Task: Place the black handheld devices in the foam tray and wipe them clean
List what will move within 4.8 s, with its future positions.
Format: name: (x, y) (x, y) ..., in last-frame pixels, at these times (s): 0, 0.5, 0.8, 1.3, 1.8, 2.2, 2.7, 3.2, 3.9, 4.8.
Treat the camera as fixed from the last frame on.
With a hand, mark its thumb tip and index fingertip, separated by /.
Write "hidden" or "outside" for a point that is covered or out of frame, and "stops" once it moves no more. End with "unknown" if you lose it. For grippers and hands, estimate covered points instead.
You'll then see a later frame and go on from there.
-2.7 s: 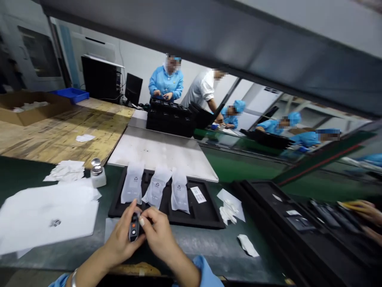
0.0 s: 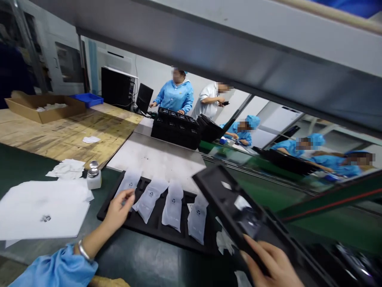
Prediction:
black foam tray: (254, 226) (160, 214) (165, 210) (168, 203) stops
black handheld radio: (249, 222) (150, 205) (153, 205) (157, 197) (152, 202) stops
left hand: (132, 196)/(134, 191) (103, 203)/(106, 195) (154, 205)/(150, 187) (159, 201)/(155, 178) (179, 219)/(181, 217) (203, 252)/(198, 251) (196, 254)/(190, 245) (189, 242)/(194, 247) (203, 250)/(206, 253) (197, 241)/(201, 268)
right hand: (247, 255)/(245, 238) (158, 232)/(149, 225) (158, 233)/(149, 224) (179, 260)/(173, 254) (241, 253)/(236, 278) (198, 247)/(201, 282) (192, 248)/(189, 271) (194, 245)/(191, 275) (198, 248)/(191, 277) (199, 259)/outside

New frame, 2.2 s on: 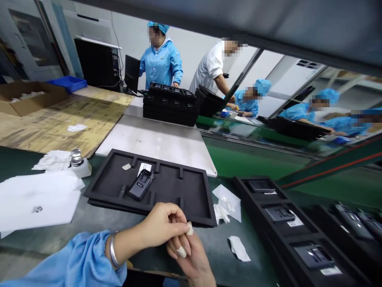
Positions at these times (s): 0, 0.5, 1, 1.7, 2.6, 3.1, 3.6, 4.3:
left hand: (189, 227)/(186, 226) (183, 230)/(178, 221) (176, 219)/(181, 222) (188, 226)/(195, 226) (181, 218)/(187, 242) (182, 232)/(182, 247) (183, 235)/(181, 242) (144, 195)/(147, 192)
right hand: (186, 222)/(190, 252) (179, 224)/(177, 244) (182, 220)/(180, 246) (186, 223)/(180, 248) (185, 234)/(185, 271) (179, 237)/(176, 269) (180, 235)/(180, 265) (229, 217)/(235, 214)

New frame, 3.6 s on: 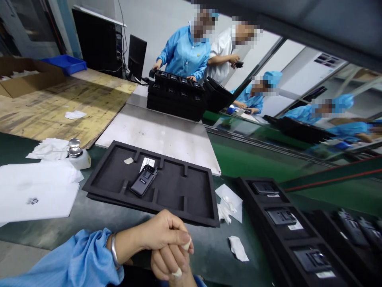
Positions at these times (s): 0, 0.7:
left hand: (191, 241)/(186, 247) (147, 193)/(150, 190)
right hand: (185, 239)/(182, 268) (232, 217)/(236, 214)

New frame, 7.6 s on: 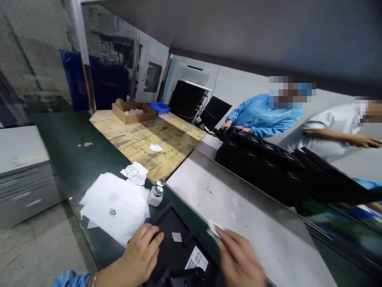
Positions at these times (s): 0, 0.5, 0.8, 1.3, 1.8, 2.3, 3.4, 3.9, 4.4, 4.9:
black handheld radio: (186, 278) outside outside outside outside outside outside outside (212, 272) (203, 264)
crumpled white wipe: (214, 230) (155, 190) (155, 190) outside outside outside outside outside outside (216, 250)
left hand: (153, 248)/(164, 235) (153, 258)/(161, 246) (159, 256)/(165, 246) outside outside outside outside outside/(213, 265) outside outside
right hand: (203, 226)/(196, 215) (160, 194)/(152, 190) (162, 192)/(156, 190) outside outside outside outside unknown

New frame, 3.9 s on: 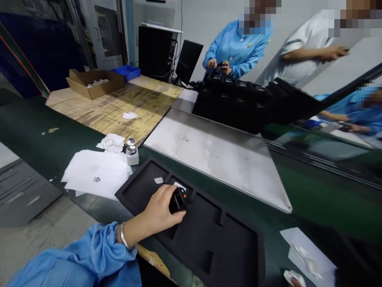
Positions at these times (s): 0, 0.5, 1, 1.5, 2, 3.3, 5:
black handheld radio: (178, 201) (180, 191) (177, 192) (181, 193) (181, 191) (184, 190) (185, 191)
crumpled white wipe: (263, 245) (235, 217) (186, 179) (194, 183) (199, 196) (218, 227) hidden
left hand: (182, 209)/(180, 186) (178, 223)/(183, 204) (175, 221)/(182, 206) (177, 216)/(182, 204) (176, 220)/(181, 206) (174, 202)/(178, 179) (172, 198)/(185, 190)

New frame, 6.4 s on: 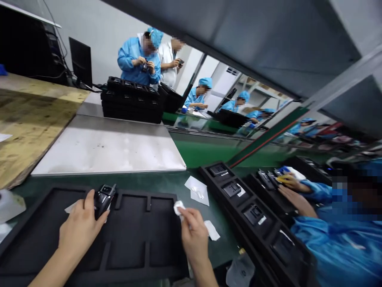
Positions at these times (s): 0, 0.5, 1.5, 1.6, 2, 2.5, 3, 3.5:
crumpled white wipe: (179, 208) (192, 214) stops
crumpled white wipe: (199, 192) (201, 194) (202, 191) (193, 196) (141, 221) (129, 230) (219, 200) (208, 206)
left hand: (104, 205)/(91, 190) (104, 209)/(92, 193) (100, 212)/(99, 202) (111, 215)/(113, 210) (135, 217)/(140, 222) (121, 230)/(127, 224) (126, 233)/(128, 228) (135, 235)/(135, 233)
right hand: (186, 216)/(178, 208) (208, 195)/(205, 192) (203, 190)/(201, 191) (195, 195)/(192, 194) (140, 222)/(140, 218) (131, 226)/(128, 225) (219, 211)/(220, 207) (194, 210)/(195, 211)

